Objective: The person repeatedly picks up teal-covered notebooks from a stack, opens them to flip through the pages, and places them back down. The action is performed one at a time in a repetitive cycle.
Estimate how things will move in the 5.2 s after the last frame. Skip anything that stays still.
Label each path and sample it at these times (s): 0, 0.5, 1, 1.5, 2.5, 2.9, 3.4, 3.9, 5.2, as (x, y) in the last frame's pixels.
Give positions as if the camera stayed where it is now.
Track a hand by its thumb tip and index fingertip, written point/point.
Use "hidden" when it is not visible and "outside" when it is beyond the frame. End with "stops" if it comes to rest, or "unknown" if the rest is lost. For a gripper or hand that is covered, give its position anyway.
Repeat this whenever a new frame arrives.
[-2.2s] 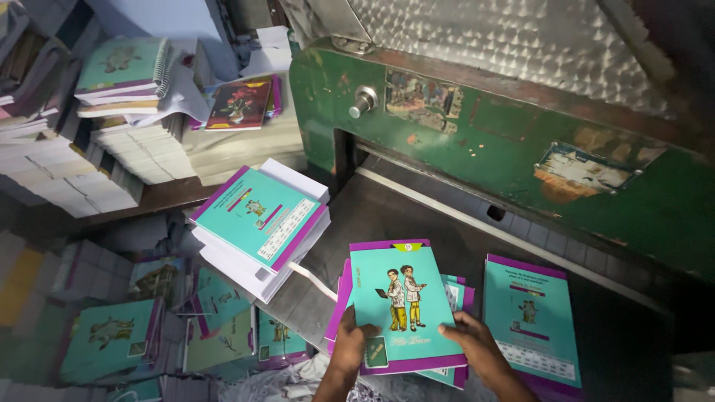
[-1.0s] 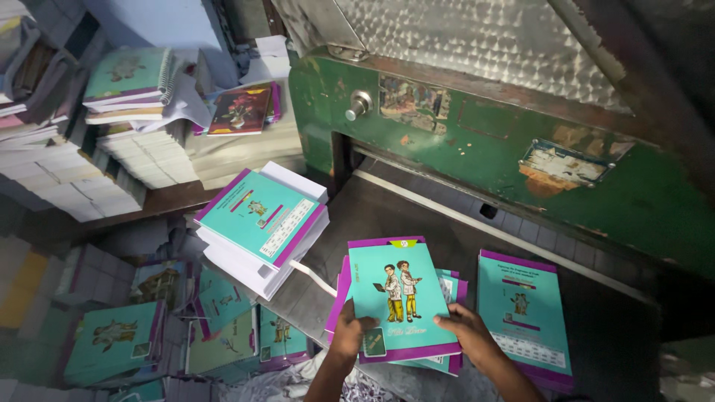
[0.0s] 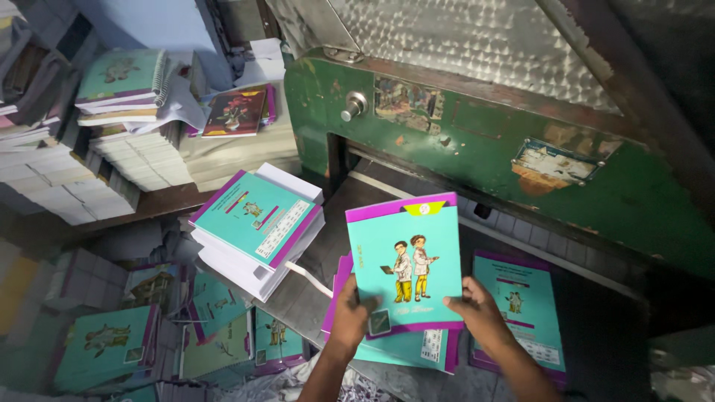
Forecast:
teal notebook with purple borders: (404, 266) (412, 255) (412, 274) (419, 281) (413, 277) (401, 270) (391, 268) (385, 274) (364, 281)
left hand: (379, 299)/(375, 277) (378, 286)/(375, 267) (380, 282)/(378, 267) (384, 284)/(384, 271) (376, 286)/(377, 276) (365, 294)/(365, 285) (377, 303)/(361, 279) (394, 298)/(389, 288) (360, 293)/(368, 279)
right hand: (445, 298)/(446, 287) (443, 284)/(448, 270) (438, 289)/(441, 270) (438, 291)/(443, 271) (437, 302)/(436, 292) (436, 311)/(434, 301) (423, 302)/(419, 291) (410, 300)/(409, 289) (389, 323)/(387, 307)

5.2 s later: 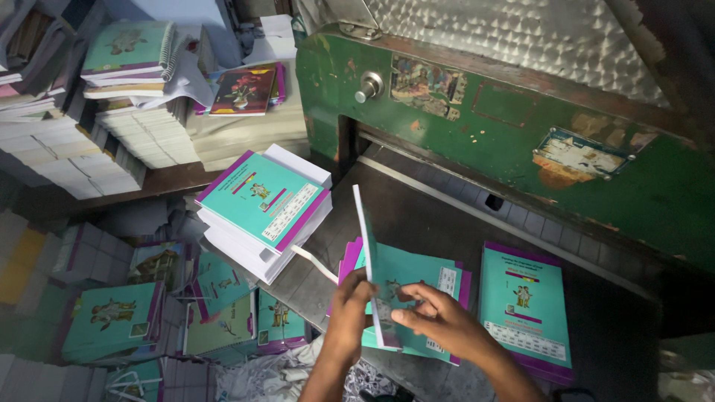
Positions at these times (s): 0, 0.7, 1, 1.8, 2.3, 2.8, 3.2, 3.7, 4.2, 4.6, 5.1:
teal notebook with purple borders: (373, 271) (356, 287) (377, 283) (386, 282) (387, 285) (387, 285) (384, 279) (393, 272) (403, 271) (408, 270) (421, 269)
left hand: (370, 284)/(378, 269) (340, 308)/(339, 277) (353, 304)/(352, 270) (356, 303)/(358, 278) (355, 302)/(357, 280) (354, 301)/(356, 281) (352, 293)/(353, 269) (383, 277)/(385, 258) (400, 276)/(402, 260) (407, 269)/(411, 257) (409, 271)/(426, 265)
right hand: (398, 316)/(396, 299) (409, 312)/(408, 300) (422, 314)/(431, 298) (430, 324)/(435, 300) (430, 325)/(435, 302) (430, 326)/(434, 302) (424, 324)/(429, 304) (411, 303)/(413, 286) (427, 270)/(410, 275) (433, 267)/(412, 272) (448, 264)/(426, 272)

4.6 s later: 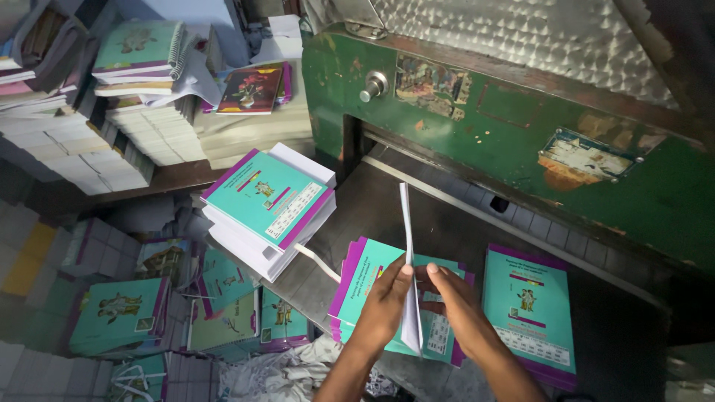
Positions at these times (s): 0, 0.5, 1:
teal notebook with purple borders: (410, 270) (423, 270) (426, 270)
left hand: (408, 268)/(413, 257) (410, 270)/(428, 265) (409, 273)/(423, 272)
right hand: (435, 267)/(414, 272) (451, 264)/(428, 272) (448, 267)/(431, 271)

